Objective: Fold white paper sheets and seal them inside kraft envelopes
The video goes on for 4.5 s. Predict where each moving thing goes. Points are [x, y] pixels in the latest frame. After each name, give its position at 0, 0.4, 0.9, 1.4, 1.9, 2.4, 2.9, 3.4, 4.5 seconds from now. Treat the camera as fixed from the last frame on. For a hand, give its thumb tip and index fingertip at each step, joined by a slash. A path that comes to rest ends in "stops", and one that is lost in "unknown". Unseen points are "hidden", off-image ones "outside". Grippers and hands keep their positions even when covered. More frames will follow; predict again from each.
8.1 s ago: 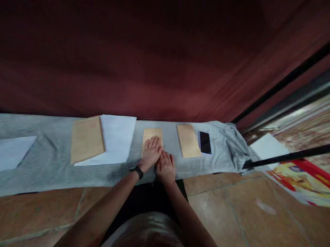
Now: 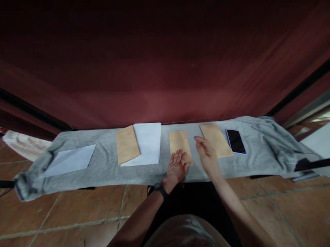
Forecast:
left hand: [188, 165]/[186, 154] [182, 159]/[183, 149] [183, 148]/[182, 140] [184, 143]/[183, 136] [184, 148]/[184, 139] [179, 160]/[181, 152] [178, 167]/[180, 158] [172, 166]/[179, 160] [159, 163]/[155, 155]

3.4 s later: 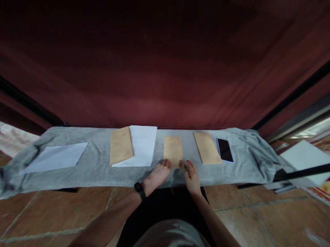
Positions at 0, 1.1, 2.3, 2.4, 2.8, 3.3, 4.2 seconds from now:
kraft envelope: [173, 151] hidden [207, 147] stops
white paper sheet: [139, 145] [139, 145] [139, 145] [139, 145] [166, 152] [175, 153] [174, 151]
left hand: [164, 169]/[172, 164] [151, 165]/[148, 158] [146, 163]/[144, 165] [150, 160]/[149, 160] [179, 175]/[184, 170] [177, 174]/[174, 163] [172, 170]/[171, 160]

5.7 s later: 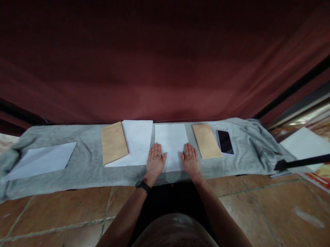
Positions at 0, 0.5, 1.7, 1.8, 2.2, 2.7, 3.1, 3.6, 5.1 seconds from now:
left hand: [164, 154]/[159, 146] [162, 155]/[159, 147] [169, 139]/[168, 132] [169, 137]/[167, 130] [167, 136]/[164, 129] [167, 136]/[165, 129] [167, 136]/[165, 129] [173, 148]/[173, 140] [154, 171]/[163, 165]
right hand: [181, 154]/[186, 145] [186, 161]/[191, 151] [173, 137]/[173, 132] [174, 135]/[174, 129] [178, 130]/[181, 125] [176, 131]/[178, 125] [176, 150]/[177, 141] [180, 154]/[182, 144] [190, 171]/[189, 160]

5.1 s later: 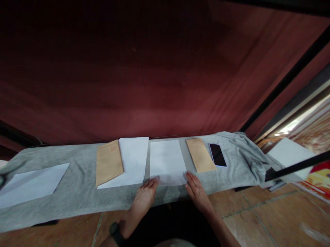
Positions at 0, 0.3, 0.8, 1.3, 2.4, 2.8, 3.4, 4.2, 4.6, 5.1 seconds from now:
white paper sheet: [167, 163] [169, 170] [170, 165] stops
left hand: [150, 189]/[160, 182] [153, 193]/[159, 191] [153, 177]/[153, 173] [152, 174]/[151, 168] [169, 177]/[171, 166] [165, 174]/[162, 163] [172, 168]/[170, 158] [164, 165]/[163, 156] [164, 164]/[163, 156] [162, 164]/[159, 155]
right hand: [187, 187]/[186, 175] [194, 190]/[187, 177] [187, 173]/[186, 171] [186, 170]/[186, 168] [166, 173]/[165, 164] [173, 173]/[176, 162] [178, 173]/[182, 162] [169, 165]/[169, 157] [169, 162]/[170, 154] [176, 164]/[180, 155]

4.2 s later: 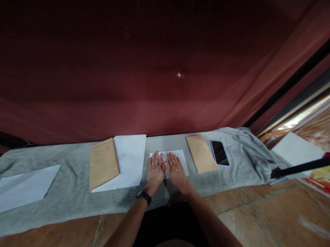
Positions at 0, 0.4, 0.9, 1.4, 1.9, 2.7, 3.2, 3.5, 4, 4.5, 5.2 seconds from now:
left hand: [162, 164]/[161, 155] [163, 164]/[162, 155] [161, 164]/[157, 154] [158, 170]/[152, 161] [155, 171]/[152, 162] [159, 173]/[154, 162] [155, 166]/[156, 152] [168, 172]/[169, 160] [164, 167]/[161, 157] [170, 172]/[168, 161] [163, 175]/[158, 164]
right hand: [167, 165]/[168, 156] [168, 162]/[169, 153] [176, 164]/[180, 154] [177, 164]/[181, 154] [176, 170]/[176, 159] [181, 166]/[180, 163] [183, 178]/[178, 179] [169, 167]/[167, 160] [173, 163]/[175, 154] [177, 166]/[181, 155] [173, 172]/[173, 161]

